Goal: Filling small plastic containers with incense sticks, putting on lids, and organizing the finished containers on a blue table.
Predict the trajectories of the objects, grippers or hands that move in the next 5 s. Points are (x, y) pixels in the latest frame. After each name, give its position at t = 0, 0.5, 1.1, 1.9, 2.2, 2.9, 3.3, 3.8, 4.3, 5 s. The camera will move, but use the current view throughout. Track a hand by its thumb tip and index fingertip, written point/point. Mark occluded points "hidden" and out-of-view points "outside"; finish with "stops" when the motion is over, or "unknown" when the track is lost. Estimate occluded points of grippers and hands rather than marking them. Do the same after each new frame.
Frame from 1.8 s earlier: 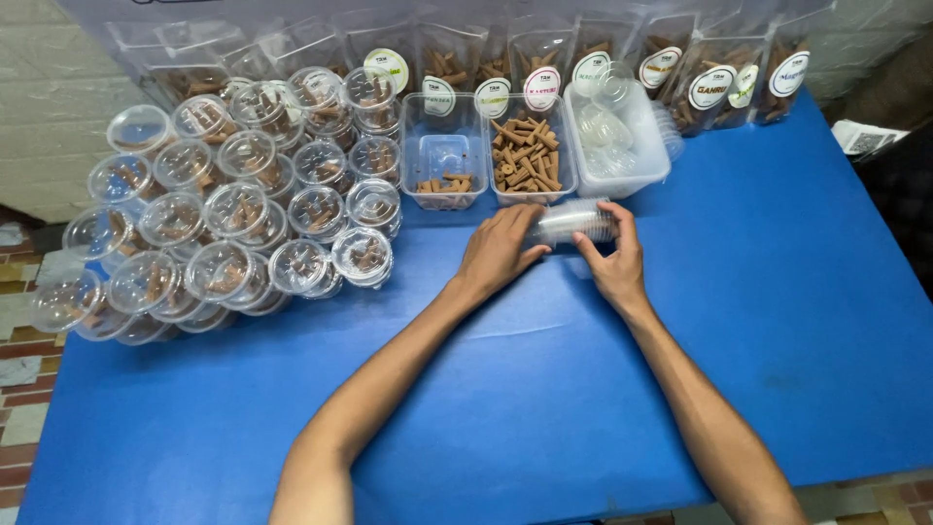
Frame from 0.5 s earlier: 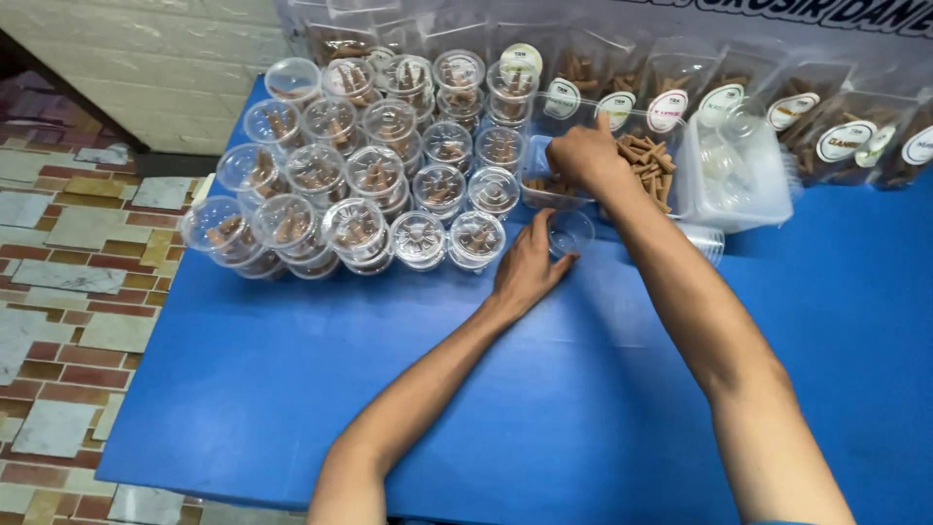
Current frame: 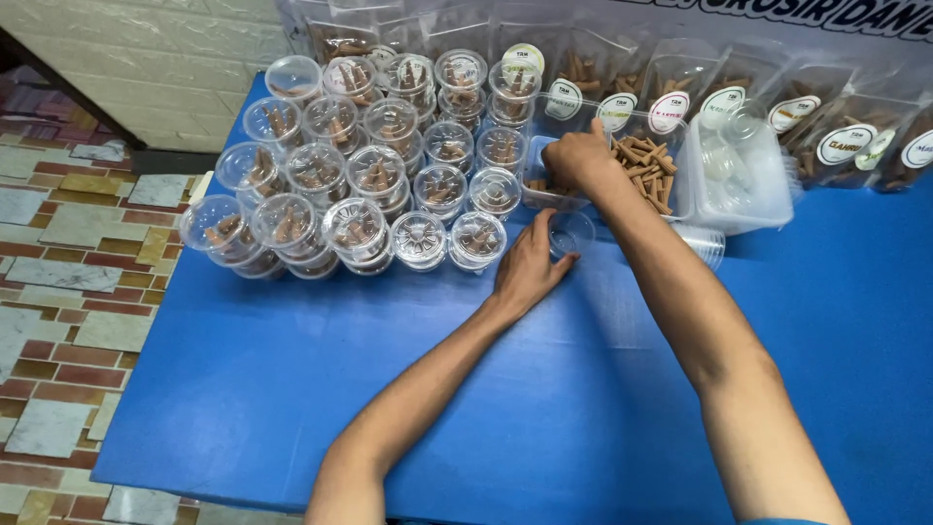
brown incense cone: hidden (580, 158) (560, 234) (556, 232) (556, 232) (556, 232) (556, 232) (556, 232) hidden hidden
brown incense cone: hidden hidden hidden hidden hidden hidden (564, 180) (571, 229) (562, 234) (561, 235)
right hand: (560, 175)/(561, 172) (575, 159)/(579, 149) (568, 235)/(567, 227) (574, 216)/(572, 209) (565, 178)/(568, 170) (553, 167)/(557, 164) (568, 179)/(563, 169) (584, 227)/(572, 218) (580, 229)/(571, 221) (570, 175)/(568, 163)

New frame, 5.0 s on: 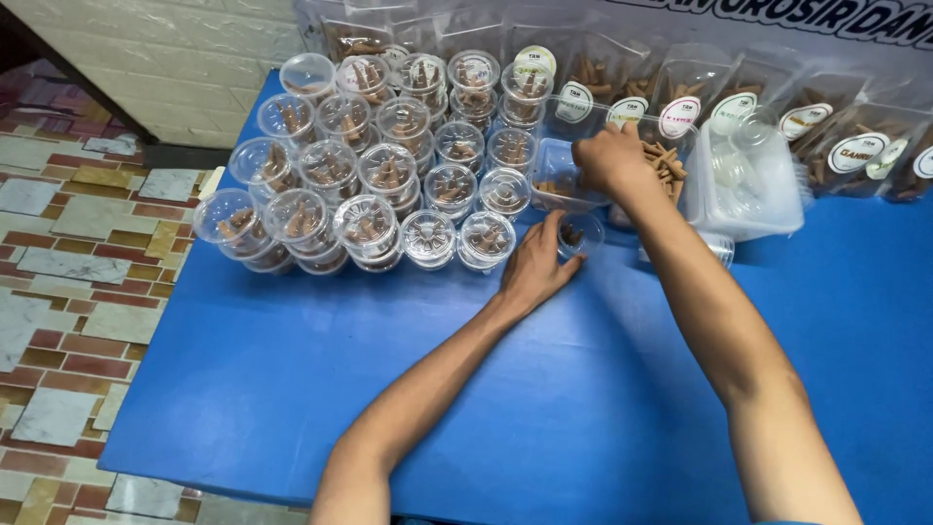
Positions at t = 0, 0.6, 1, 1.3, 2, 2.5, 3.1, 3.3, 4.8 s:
brown incense cone: hidden hidden hidden (584, 193) (580, 238) (585, 242) (585, 242) (585, 242) hidden
brown incense cone: hidden hidden hidden hidden hidden hidden (555, 185) (555, 185) (586, 238)
right hand: (582, 177)/(580, 165) (579, 168)/(579, 165) (567, 151)/(569, 140) (588, 198)/(601, 188) (589, 242)/(591, 237) (593, 229)/(595, 226) (561, 191)/(554, 192) (559, 191)/(552, 192) (590, 251)/(585, 245)

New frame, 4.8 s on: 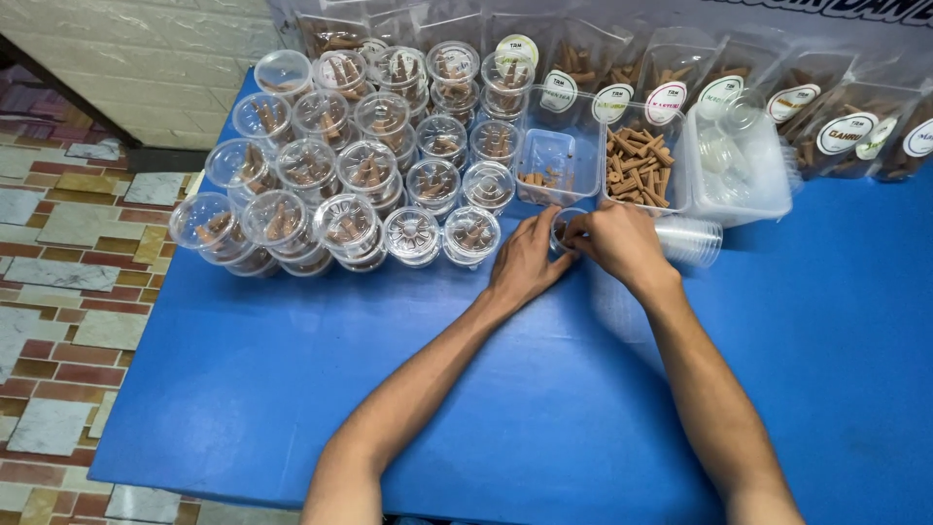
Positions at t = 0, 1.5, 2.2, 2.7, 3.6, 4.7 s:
small clear plastic cup: (570, 230) (580, 238) (582, 238) (610, 242) (615, 235) (614, 235)
left hand: (570, 258)/(558, 206) (572, 262)/(564, 226) (574, 262)/(566, 228) (596, 264)/(589, 236) (600, 263)/(598, 222) (606, 260)/(597, 221)
right hand: (578, 243)/(573, 238) (589, 239)/(591, 214) (589, 242)/(593, 216) (619, 249)/(621, 224) (720, 191)/(735, 179) (778, 155)/(783, 131)

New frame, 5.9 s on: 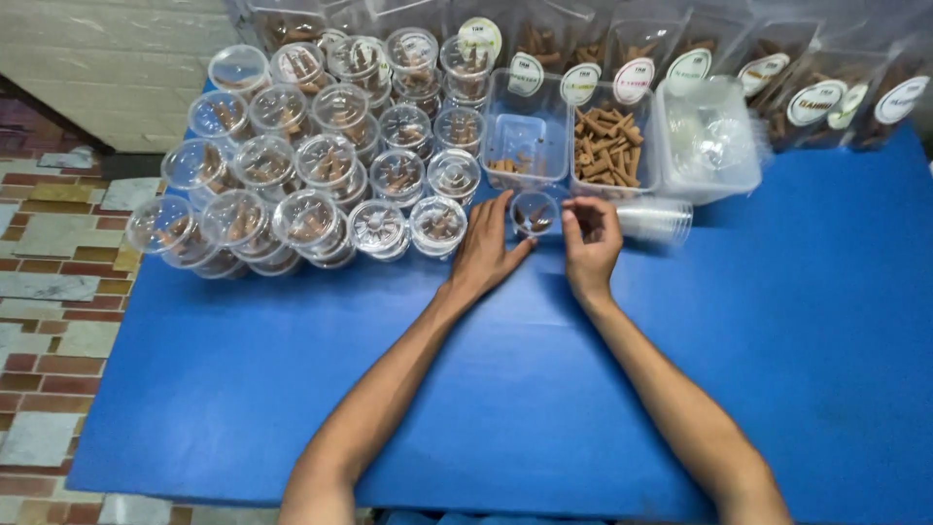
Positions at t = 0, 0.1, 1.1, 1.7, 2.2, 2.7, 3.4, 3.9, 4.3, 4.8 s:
clear round plastic lid: (551, 204) (550, 203) (541, 207) (539, 212) (538, 216) (541, 230) (543, 231) (540, 235) (538, 244) (545, 231)
left hand: (531, 244)/(512, 192) (538, 251)/(510, 185) (534, 236)/(514, 189) (525, 227)/(520, 196) (519, 223)/(525, 206) (524, 225)/(535, 212) (535, 233)/(534, 207) (523, 224)/(530, 214) (529, 229)/(540, 219) (536, 236)/(536, 213)
right hand: (566, 210)/(578, 199) (567, 211)/(579, 200) (562, 216)/(575, 204) (560, 218)/(569, 205) (560, 215)/(563, 202) (563, 217)/(558, 209) (563, 215)/(559, 207) (559, 218)/(555, 210) (554, 222)/(550, 215) (563, 216)/(561, 210)

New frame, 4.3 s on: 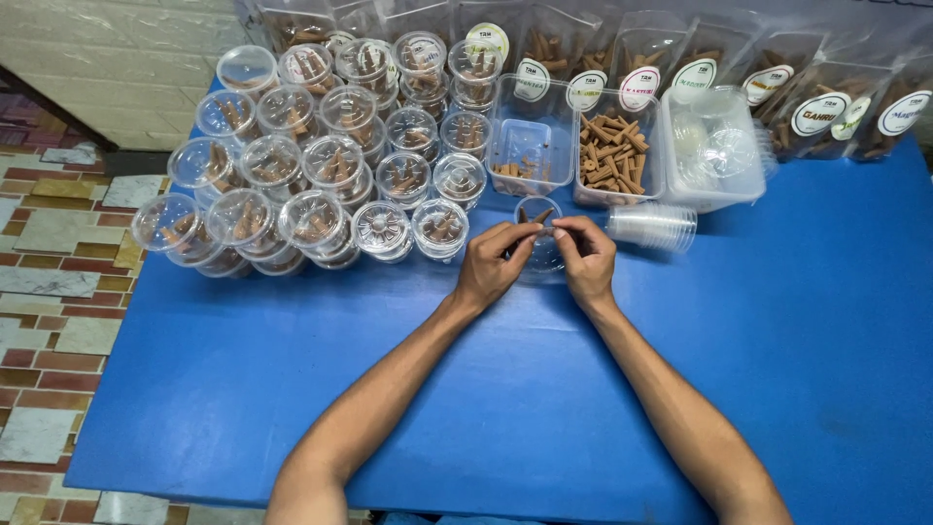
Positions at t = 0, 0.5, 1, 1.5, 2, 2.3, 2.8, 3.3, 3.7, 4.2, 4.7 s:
clear round plastic lid: (542, 249) (549, 237) (552, 238) (547, 248) (543, 253) (545, 245) (550, 240) (581, 226) (586, 210) (546, 224) (539, 220)
left hand: (534, 235)/(545, 225) (540, 242)/(541, 219) (534, 235)/(537, 220) (535, 235)/(543, 224) (538, 237)/(549, 229) (540, 239)/(544, 220) (538, 240)/(538, 220) (542, 251)/(535, 211) (541, 248)/(530, 225) (539, 254)/(525, 218) (538, 249)/(521, 210)
right hand: (558, 227)/(555, 221) (567, 222)/(565, 216) (572, 221)/(570, 215) (558, 228)/(556, 218) (551, 235)/(551, 225) (556, 229)/(555, 223) (567, 222)/(566, 215) (604, 212)/(604, 207) (602, 212)/(599, 203) (548, 224)/(545, 203) (537, 236)/(532, 214)

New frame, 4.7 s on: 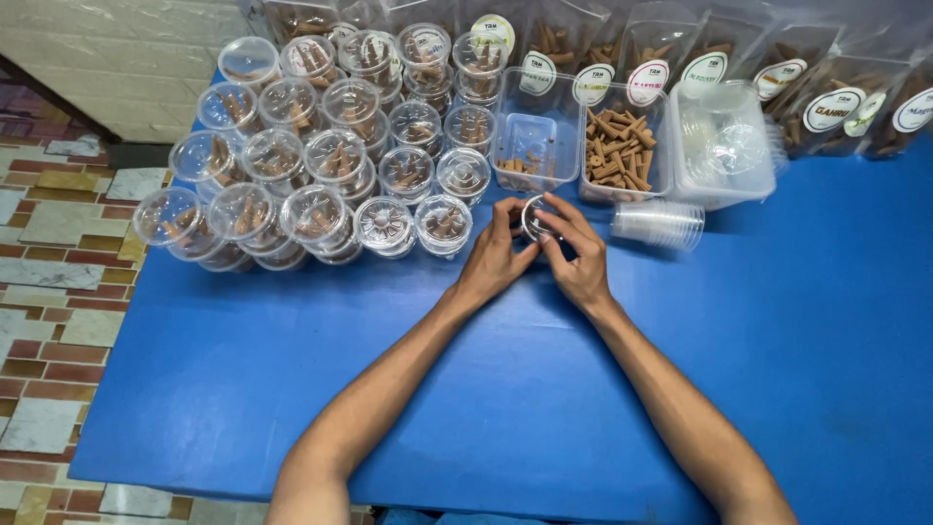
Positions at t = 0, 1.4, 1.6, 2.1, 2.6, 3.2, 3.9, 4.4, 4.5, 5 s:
left hand: (542, 246)/(525, 206) (547, 232)/(528, 204) (548, 234)/(529, 207) (537, 226)/(527, 212) (538, 228)/(529, 215) (542, 231)/(531, 220) (537, 226)/(541, 213) stops
right hand: (541, 233)/(536, 210) (557, 229)/(552, 207) (557, 227)/(551, 209) (557, 228)/(553, 212) (556, 229)/(556, 210) (560, 230)/(563, 213) (566, 227)/(566, 207) (560, 226)/(566, 206) (560, 227)/(565, 207) (557, 227)/(562, 212)

